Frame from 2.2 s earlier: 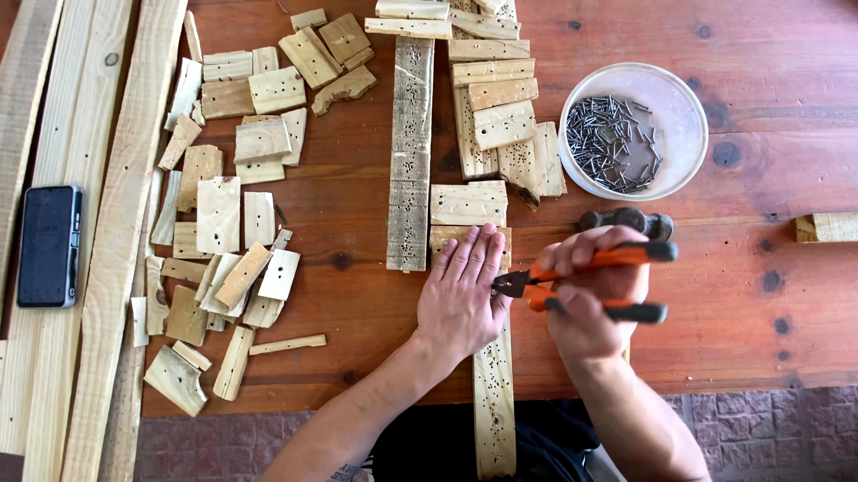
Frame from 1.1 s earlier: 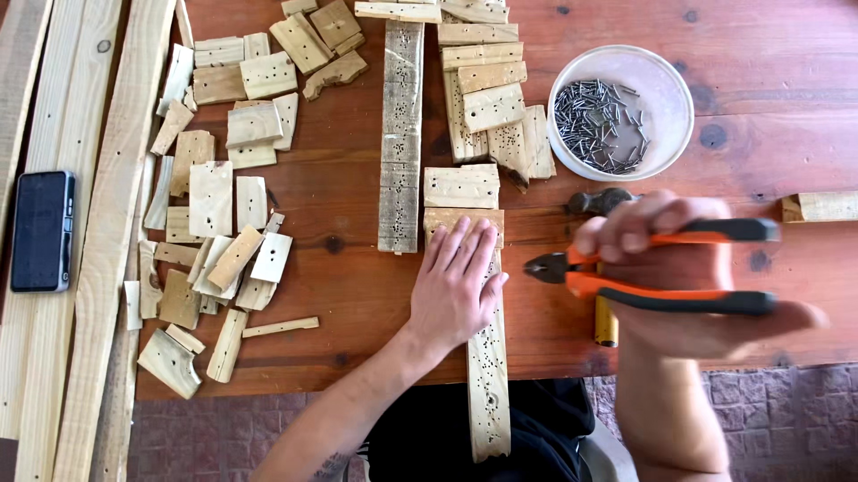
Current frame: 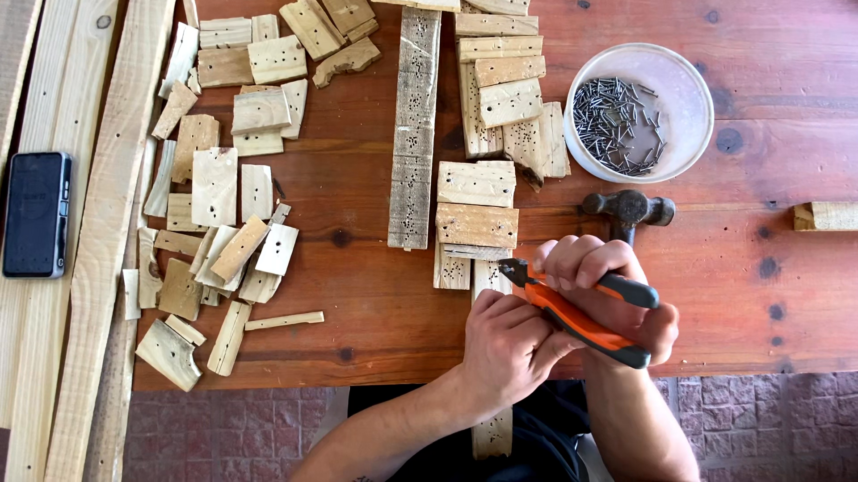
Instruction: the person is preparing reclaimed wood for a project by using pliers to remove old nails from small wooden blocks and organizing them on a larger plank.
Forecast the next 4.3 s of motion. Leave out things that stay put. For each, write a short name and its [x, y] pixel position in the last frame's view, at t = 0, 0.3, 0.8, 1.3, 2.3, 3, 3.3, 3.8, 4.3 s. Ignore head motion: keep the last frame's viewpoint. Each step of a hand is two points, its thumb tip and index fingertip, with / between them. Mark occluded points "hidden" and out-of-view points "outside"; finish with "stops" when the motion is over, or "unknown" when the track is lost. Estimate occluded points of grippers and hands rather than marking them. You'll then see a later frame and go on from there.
orange-handled pliers: [552, 293] [546, 285] [551, 282] [549, 295] [710, 145] [705, 162] [755, 212] [741, 314] [788, 336]
yellow-handled hammer: [625, 225] [625, 225] [625, 225] [625, 225] [625, 225] [625, 225] [625, 225] [644, 237] [714, 227]
thin weathered wood strip: [477, 252] [477, 252] [476, 251] [473, 249] [490, 246] [480, 232] stops
left hand: [584, 331]/[541, 347] [575, 326]/[538, 342] [493, 292]/[496, 254] [487, 291]/[494, 254] [492, 294]/[498, 253] [469, 283]/[483, 239] [516, 266]/[527, 237] [649, 278]/[619, 227] [668, 221]/[680, 187]
right hand: [678, 318]/[583, 292] [577, 304]/[586, 271] [572, 318]/[595, 275] [540, 333]/[554, 292] [779, 179]/[776, 97] [838, 159]/[788, 126] outside outside outside

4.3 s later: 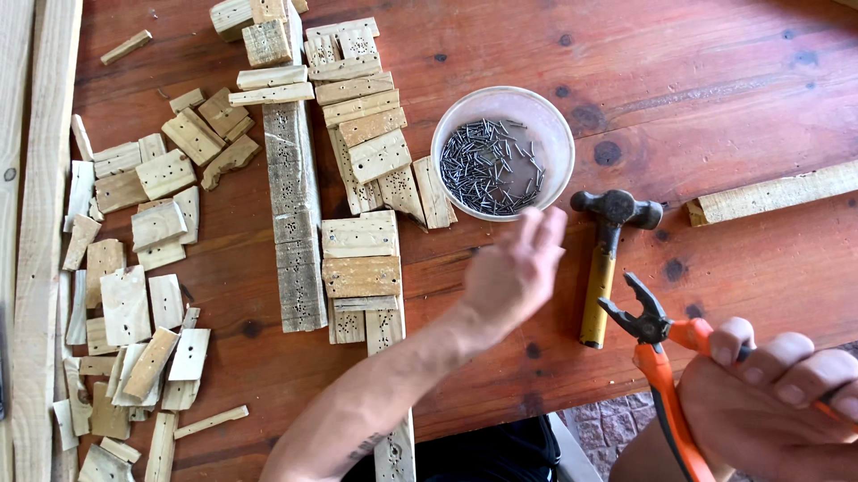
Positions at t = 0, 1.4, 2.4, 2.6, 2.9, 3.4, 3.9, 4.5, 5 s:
orange-handled pliers: [673, 351] [356, 310] [315, 318] [306, 319] [327, 304] [315, 309] [293, 316] [295, 304] [369, 325]
thin weathered wood strip: [366, 304] [366, 304] hidden hidden hidden hidden hidden hidden [329, 322]
left hand: [555, 248]/[556, 213] [386, 383]/[308, 281] [385, 350]/[324, 268] [373, 350]/[323, 270] [360, 320]/[330, 284] [427, 375]/[423, 310] [425, 362]/[416, 330] [418, 359]/[416, 305] [348, 346]/[344, 294]
right hand: outside/[816, 407] [369, 215]/[345, 225] [389, 299]/[317, 261] [342, 368]/[322, 240] [335, 295]/[353, 236] [320, 295]/[335, 241] [296, 324]/[311, 275] [290, 282]/[312, 226] [465, 342]/[440, 280]

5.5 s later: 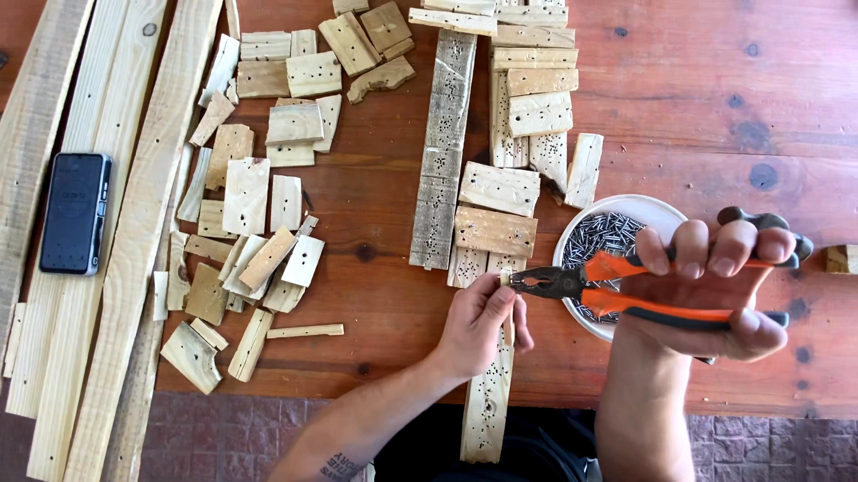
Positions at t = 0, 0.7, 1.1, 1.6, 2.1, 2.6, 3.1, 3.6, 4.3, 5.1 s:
orange-handled pliers: [617, 287] [630, 304] [634, 306] [644, 314] [635, 336] [638, 328] [656, 328] [766, 335] [700, 273] [564, 225]
thin weathered wood strip: [507, 297] [517, 306] [517, 305] [519, 308] [505, 318] [512, 305] [527, 299] [423, 272] [506, 284] [511, 294]
left hand: [513, 288]/[521, 306] [512, 304]/[522, 333] [511, 300]/[525, 325] [509, 303]/[530, 323] [496, 312]/[508, 333] [504, 298]/[525, 317] [519, 299]/[535, 324] [425, 281]/[438, 274] [520, 293]/[513, 275] [522, 263]/[515, 248]
right hand: [761, 318]/[770, 260] [775, 341]/[793, 281] [790, 338]/[802, 275] [816, 355]/[817, 300] [782, 417]/[794, 363] [769, 385]/[797, 342] [799, 410]/[826, 362] outside outside/[809, 242] [588, 254]/[599, 175]

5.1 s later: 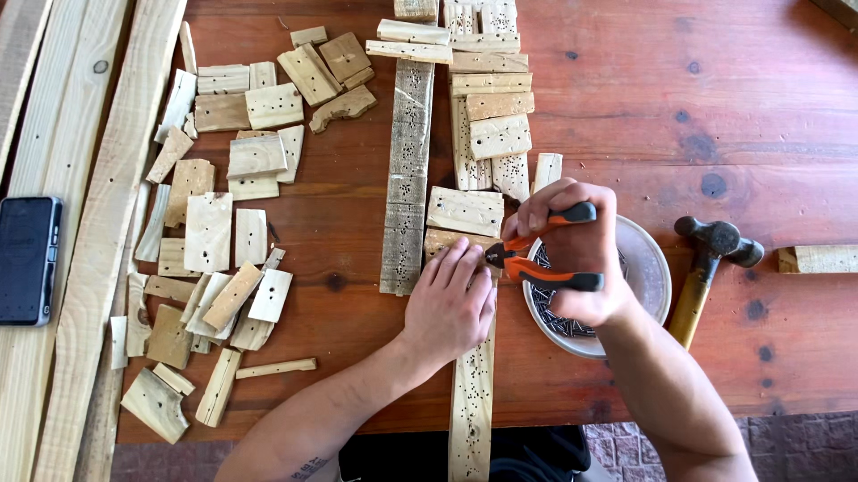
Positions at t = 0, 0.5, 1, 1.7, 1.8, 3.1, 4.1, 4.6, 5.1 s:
orange-handled pliers: [526, 257] [522, 247] [693, 209] [611, 264] [558, 255] [453, 246] [453, 249] [459, 244] [456, 241]
left hand: [494, 287]/[485, 271] [522, 324]/[500, 273] [518, 322]/[497, 269] [514, 311]/[500, 269] [513, 313]/[500, 269] [507, 304]/[496, 278] [499, 285]/[494, 264] [510, 309]/[508, 269] [508, 307]/[508, 269]
right hand: [549, 286]/[556, 206] [518, 248]/[547, 205] [718, 204]/[756, 170] [774, 254]/[659, 204] [718, 234]/[602, 198] [532, 235]/[475, 140] [448, 272]/[486, 192] [544, 242]/[510, 184] [538, 254]/[511, 175]

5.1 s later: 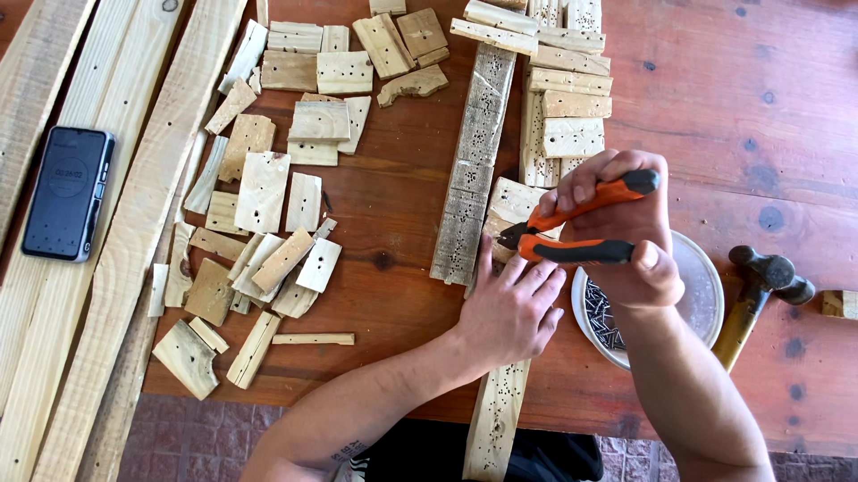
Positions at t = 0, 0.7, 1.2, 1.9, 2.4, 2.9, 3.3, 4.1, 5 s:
orange-handled pliers: [546, 236] [551, 234] [545, 234] [699, 259] [753, 287] [766, 287] [776, 286] [629, 211] [637, 219]
tan wood block with nail holes: [516, 241] [522, 249] [524, 257] [523, 250] [528, 250] [537, 249] [537, 251] [526, 244] hidden
left hand: [557, 310]/[562, 273] [553, 278]/[523, 228] [541, 266]/[518, 202] [515, 260]/[502, 216] [528, 257]/[505, 221] [555, 259]/[546, 236] [551, 258]/[543, 233] [557, 261]/[545, 237] [599, 262]/[549, 196]
right hand: [645, 260]/[614, 177] [661, 243]/[618, 174] [542, 259]/[586, 178] [786, 280]/[838, 206] outside/[824, 247] outside/[816, 248] outside/[840, 253] [732, 203]/[652, 156] [622, 250]/[662, 185]

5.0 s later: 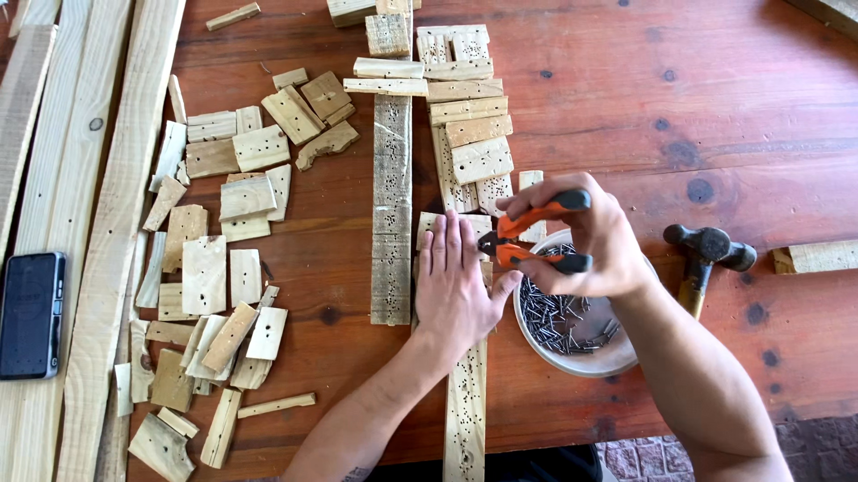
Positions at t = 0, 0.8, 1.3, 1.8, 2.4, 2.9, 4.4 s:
orange-handled pliers: [519, 241] [735, 224] [629, 285] [526, 223] [440, 211] [450, 216] [629, 357]
pale wood block with nail holes: [454, 232] [457, 233] [458, 233] [457, 231] [458, 229] [450, 235] [467, 247]
left hand: [525, 277]/[468, 222] [507, 269]/[467, 219] [506, 272]/[470, 223] [506, 272]/[483, 240] [497, 272]/[484, 248] [499, 272]/[482, 252] [484, 360]/[482, 351]
right hand: [512, 273]/[534, 204] outside/[830, 215] [738, 350]/[662, 248] [608, 279]/[569, 173] [492, 294]/[467, 185] [450, 222]/[485, 163] [740, 395]/[779, 420]

